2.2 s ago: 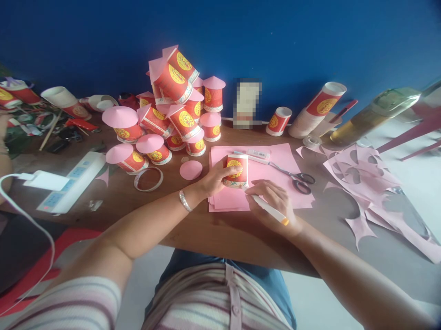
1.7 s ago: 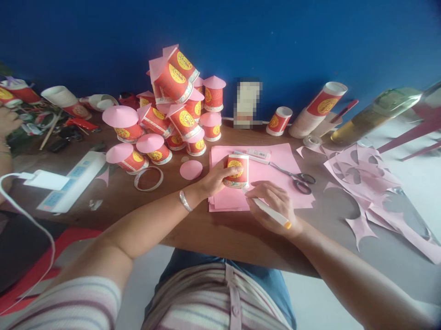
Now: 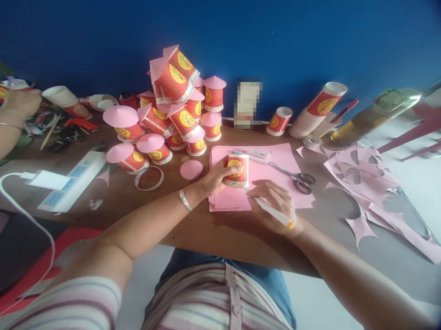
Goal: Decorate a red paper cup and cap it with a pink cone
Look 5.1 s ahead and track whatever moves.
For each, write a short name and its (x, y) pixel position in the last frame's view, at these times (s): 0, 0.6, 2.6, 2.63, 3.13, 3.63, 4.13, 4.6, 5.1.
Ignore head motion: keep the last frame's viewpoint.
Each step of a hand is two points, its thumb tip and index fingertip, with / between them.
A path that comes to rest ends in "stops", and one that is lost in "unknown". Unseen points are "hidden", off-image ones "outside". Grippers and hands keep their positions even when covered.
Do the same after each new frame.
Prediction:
white marker pen with orange end: (273, 212) (269, 211) (269, 204) (269, 204) (271, 203) (271, 203) (272, 203) (271, 204) (271, 209)
right hand: (250, 196)/(247, 199) (249, 198)/(246, 200) (249, 191)/(248, 196) (249, 191)/(248, 196) (253, 190)/(249, 194) (251, 190)/(248, 192) (253, 187)/(249, 192) (252, 189)/(248, 193) (251, 195)/(248, 198)

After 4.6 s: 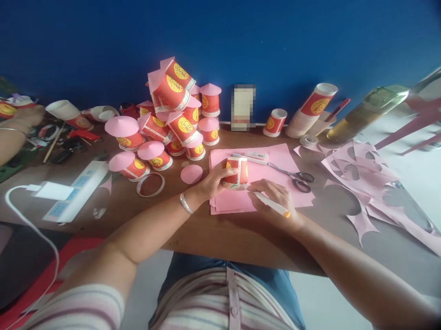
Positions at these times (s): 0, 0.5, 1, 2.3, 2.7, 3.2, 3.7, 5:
white marker pen with orange end: (271, 204) (271, 209) (268, 209) (273, 210) (268, 207) (269, 207) (269, 208) (270, 213)
right hand: (251, 190)/(248, 194) (250, 196)/(247, 199) (249, 195)/(245, 198) (251, 196)/(248, 199) (250, 194)/(248, 198) (250, 193)/(247, 196) (249, 195)/(246, 199) (248, 202)/(245, 203)

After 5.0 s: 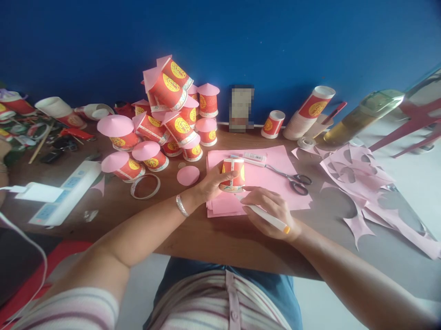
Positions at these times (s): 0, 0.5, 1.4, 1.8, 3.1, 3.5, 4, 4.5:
white marker pen with orange end: (267, 217) (265, 216) (247, 120) (249, 117) (270, 199) (266, 197) stops
left hand: (241, 172)/(238, 170) (239, 169)/(241, 170) (239, 171)/(239, 167) (239, 171)/(240, 167) (235, 163)/(236, 164) (236, 164)/(237, 167) stops
right hand: (245, 206)/(242, 206) (245, 205)/(241, 206) (252, 129)/(241, 123) (252, 128)/(243, 120) (248, 191)/(250, 193) (247, 191)/(248, 195) (249, 189)/(250, 194) (248, 189)/(248, 191)

